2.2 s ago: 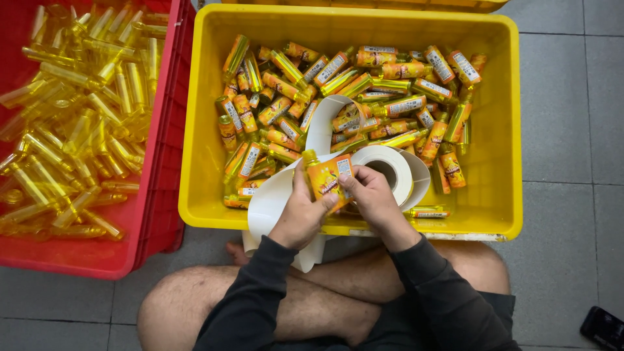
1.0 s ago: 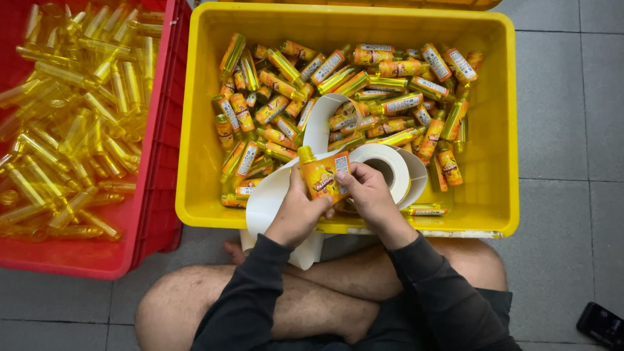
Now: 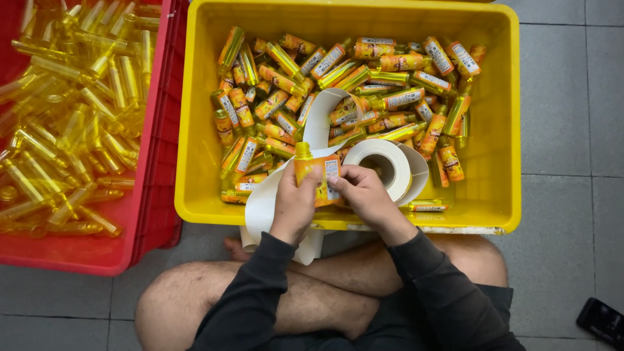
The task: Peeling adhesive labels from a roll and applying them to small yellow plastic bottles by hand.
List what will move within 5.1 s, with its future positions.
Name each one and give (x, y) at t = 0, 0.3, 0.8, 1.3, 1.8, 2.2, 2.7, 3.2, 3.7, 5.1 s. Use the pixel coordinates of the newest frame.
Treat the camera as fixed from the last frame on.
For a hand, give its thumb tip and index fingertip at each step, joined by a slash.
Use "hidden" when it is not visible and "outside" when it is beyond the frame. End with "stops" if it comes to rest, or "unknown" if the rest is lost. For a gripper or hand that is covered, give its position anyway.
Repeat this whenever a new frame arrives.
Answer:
small yellow bottle with orange label: (306, 172) (319, 166) (313, 172) (313, 173) (317, 171) (312, 180) (305, 176) (303, 178) (296, 182) (408, 129)
left hand: (315, 172)/(313, 161) (332, 191)/(318, 156) (320, 175)/(319, 162) (324, 179)/(323, 169) (315, 170)/(322, 159) (295, 164)/(306, 157) (324, 173)/(318, 173) (324, 174)/(318, 179) (311, 169)/(314, 182) (290, 188)/(289, 157)
right hand: (331, 180)/(330, 189) (340, 167)/(340, 176) (334, 175)/(331, 188) (329, 183)/(325, 189) (330, 183)/(327, 191) (326, 187)/(322, 194) (320, 201)/(323, 197) (318, 205)/(319, 187) (311, 210)/(319, 191) (352, 166)/(355, 148)

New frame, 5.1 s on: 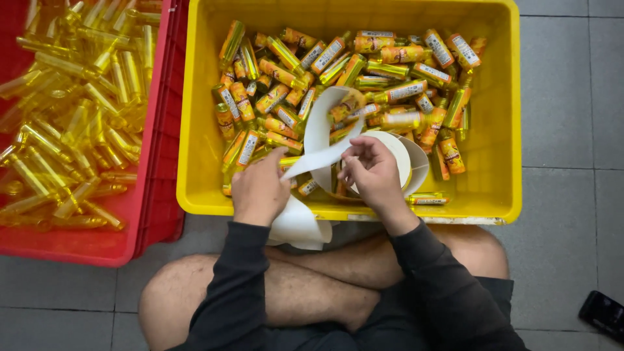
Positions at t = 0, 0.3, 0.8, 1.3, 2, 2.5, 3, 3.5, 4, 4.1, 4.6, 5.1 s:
orange adhesive label: hidden (315, 136) (323, 164) (324, 178) (327, 176) (318, 181) (319, 196) (320, 213) (297, 218) (300, 220) (399, 173) (177, 227)
left hand: (287, 182)/(286, 151) (285, 172)/(297, 179) (314, 193)/(317, 188) (317, 204)/(316, 204) (322, 209)/(327, 202) (323, 204)/(334, 199) (314, 225)/(324, 213) (302, 234)/(317, 197) (288, 232)/(301, 192) (290, 233)/(304, 194) (289, 224)/(296, 182) (188, 244)/(143, 206)
right hand: (348, 159)/(351, 141) (353, 150)/(375, 122) (326, 180)/(343, 153) (319, 202)/(321, 173) (326, 195)/(326, 176) (332, 193)/(319, 183) (325, 209)/(321, 197) (315, 234)/(318, 206) (308, 224)/(305, 207) (310, 225)/(303, 212) (398, 199)/(400, 192) (174, 289)/(182, 232)

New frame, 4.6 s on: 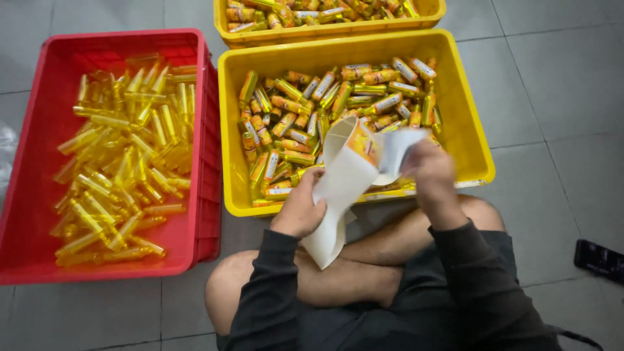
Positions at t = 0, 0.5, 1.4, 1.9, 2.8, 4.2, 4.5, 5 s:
orange adhesive label: (400, 149) (251, 190) (167, 167) (220, 168) (349, 162) (342, 164) stops
small translucent yellow bottle: hidden hidden hidden (153, 184) (309, 154) (311, 164) (313, 164) (307, 161)
left hand: (322, 203)/(323, 171) (260, 202)/(224, 178) (184, 186)/(176, 182) (164, 188)/(161, 179) (318, 166)/(296, 147) (309, 168)/(300, 153) (314, 168)/(302, 154) (310, 161)/(302, 149)
right hand: (403, 170)/(404, 163) (251, 241)/(253, 196) (169, 164)/(176, 163) (223, 173)/(230, 170) (351, 161)/(350, 154) (345, 160)/(342, 154) (341, 160)/(339, 156) (339, 162)/(338, 158)

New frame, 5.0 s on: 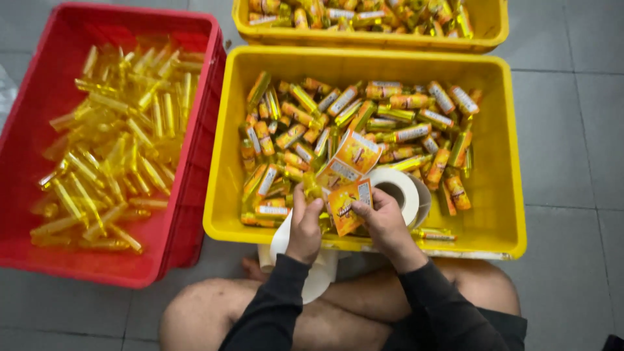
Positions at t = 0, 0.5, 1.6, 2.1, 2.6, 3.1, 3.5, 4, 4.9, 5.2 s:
left hand: (317, 198)/(312, 179) (323, 190)/(307, 175) (314, 200)/(322, 183) (317, 195)/(324, 182) (321, 199)/(314, 179) (318, 198)/(317, 178) (317, 195)/(311, 175) stops

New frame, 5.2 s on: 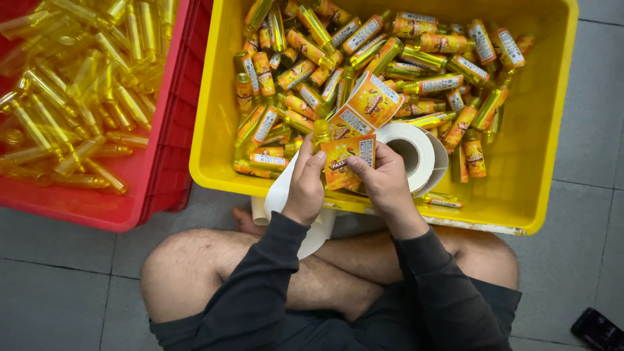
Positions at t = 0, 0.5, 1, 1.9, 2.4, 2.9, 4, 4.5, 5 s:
left hand: (317, 154)/(315, 126) (326, 155)/(319, 124) (345, 163)/(334, 127) (329, 144)/(331, 125) (334, 147)/(332, 125) (354, 169)/(320, 128) (337, 152)/(333, 125) (337, 153)/(331, 128) (344, 168)/(330, 128)
right hand: (352, 156)/(353, 147) (348, 156)/(350, 147) (348, 156)/(350, 151) (345, 158)/(349, 154) (345, 155)/(347, 151) (357, 143)/(355, 144) (364, 140)/(359, 143) stops

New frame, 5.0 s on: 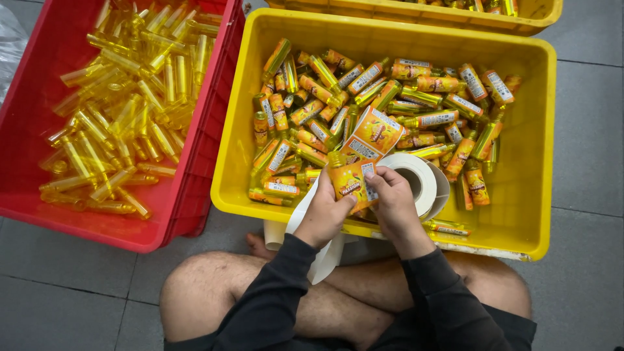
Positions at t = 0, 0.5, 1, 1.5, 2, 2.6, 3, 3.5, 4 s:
left hand: (354, 197)/(341, 162) (360, 206)/(342, 162) (354, 207)/(334, 163) (348, 204)/(326, 161) (355, 209)/(325, 157) (349, 206)/(323, 159) (350, 201)/(329, 158) (353, 198)/(334, 162) (357, 203)/(338, 164)
right hand: (369, 171)/(366, 173) (373, 171)/(370, 174) (367, 174)/(366, 177) (365, 175)/(364, 179) (363, 178)/(361, 181) (358, 183)/(356, 186) (364, 176)/(360, 179) (361, 178)/(356, 185) (354, 184)/(354, 192)

